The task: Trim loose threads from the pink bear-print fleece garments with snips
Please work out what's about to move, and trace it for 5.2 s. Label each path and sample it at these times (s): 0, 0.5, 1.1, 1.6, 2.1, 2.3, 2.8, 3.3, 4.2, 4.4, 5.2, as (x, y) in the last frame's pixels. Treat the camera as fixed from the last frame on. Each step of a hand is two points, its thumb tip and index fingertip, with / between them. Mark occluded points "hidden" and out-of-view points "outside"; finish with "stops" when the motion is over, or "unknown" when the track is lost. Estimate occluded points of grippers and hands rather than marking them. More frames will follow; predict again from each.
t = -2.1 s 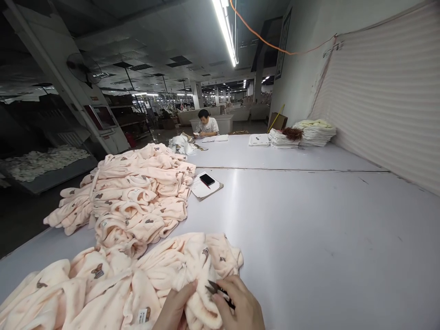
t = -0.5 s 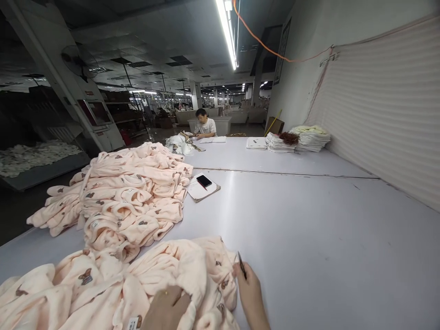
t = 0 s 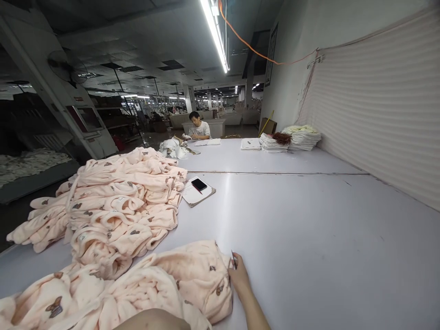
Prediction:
black thread snips: (234, 261) (233, 264) (224, 242) (218, 254) (216, 270) (213, 275) (219, 267) (214, 277) (212, 272) (209, 273) (209, 275)
pink bear-print fleece garment: (172, 289) (172, 284) (164, 292) (165, 290) (161, 290) (159, 288) (160, 289) (160, 288) (159, 286) stops
left hand: (200, 307)/(202, 295) (216, 315)/(219, 285) (200, 319)/(205, 314) (207, 303)/(207, 283) (201, 271)/(202, 270) (198, 276)/(196, 266) (186, 263)/(189, 262) (178, 262)/(185, 259) (181, 268)/(184, 269) (182, 268)/(181, 275) (169, 261)/(177, 251)
right hand: (227, 259)/(229, 256) (223, 266)/(225, 266) (221, 243)/(218, 242) (212, 250)/(209, 255) (207, 271)/(202, 268) (208, 281)/(206, 272) (211, 273)/(215, 274) (209, 276)/(204, 266) (206, 269)/(201, 265) (202, 272)/(198, 267) unknown

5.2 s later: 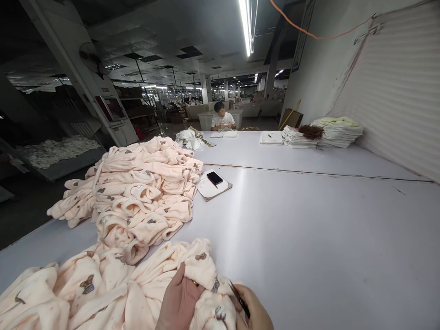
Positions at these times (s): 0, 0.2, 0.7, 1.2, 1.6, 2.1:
black thread snips: (228, 283) (228, 284) (224, 287) (226, 287) (235, 267) (253, 274)
left hand: (185, 259)/(193, 247) (187, 260)/(195, 248) (189, 261)/(201, 251) (190, 261)/(202, 252) (199, 268)/(208, 261) unknown

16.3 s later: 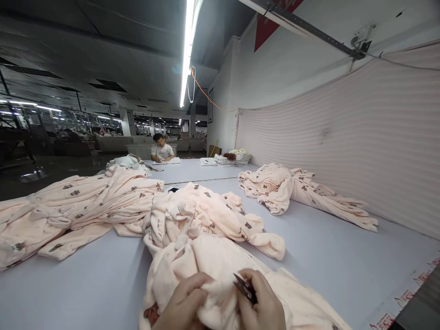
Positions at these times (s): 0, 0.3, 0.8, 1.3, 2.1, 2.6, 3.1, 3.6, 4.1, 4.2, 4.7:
black thread snips: (245, 289) (241, 292) (240, 289) (268, 286) (241, 280) (235, 265) (227, 266) (236, 261) (235, 270) (231, 276) (223, 277)
pink bear-print fleece garment: (213, 266) (211, 266) (212, 269) (215, 268) (216, 261) (210, 257) (210, 260) (210, 263) (209, 268) stops
left hand: (206, 289)/(212, 279) (204, 277)/(216, 281) (214, 282)/(224, 290) (193, 247)/(199, 252) (204, 271)/(209, 266) (199, 267)/(202, 268) (200, 262)/(203, 259) (203, 262)/(208, 260) (202, 255)/(203, 263) (203, 257)/(204, 264) (207, 265)/(216, 261)
right hand: (238, 281)/(237, 280) (228, 292)/(228, 285) (233, 292)/(227, 282) (252, 277)/(251, 281) (241, 285)/(237, 278) (227, 270)/(224, 264) (222, 261)/(217, 267) (234, 260)/(229, 263) (226, 268)/(222, 265) (224, 273)/(221, 264) (224, 281)/(218, 268)

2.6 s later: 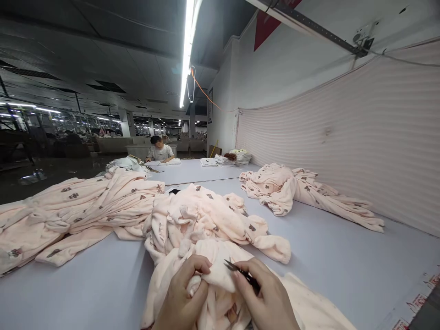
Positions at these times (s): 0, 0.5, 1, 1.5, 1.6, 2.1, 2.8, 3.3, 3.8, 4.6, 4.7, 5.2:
black thread snips: (243, 274) (234, 276) (243, 269) (243, 280) (239, 286) (231, 287) (271, 295) (250, 313) (238, 322) outside outside outside
pink bear-print fleece garment: (216, 266) (216, 269) (216, 272) (216, 279) (216, 279) (216, 279) (221, 282) (223, 290) (218, 290) (221, 296) stops
left hand: (205, 278)/(208, 278) (206, 272)/(209, 268) (208, 272)/(213, 269) (207, 264)/(209, 272) (209, 266)/(210, 274) (214, 275)/(223, 270) (235, 310)/(227, 301) (208, 324)/(220, 303) (218, 298)/(211, 308) (218, 309)/(210, 308) (219, 305)/(210, 307) outside
right hand: (234, 279)/(231, 273) (228, 270)/(224, 276) (241, 268)/(236, 272) (234, 278)/(228, 274) (232, 283)/(227, 273) (232, 292)/(225, 278) (262, 292)/(260, 299) (238, 309)/(240, 308) (236, 327)/(226, 317) outside/(231, 325) outside/(234, 327) outside

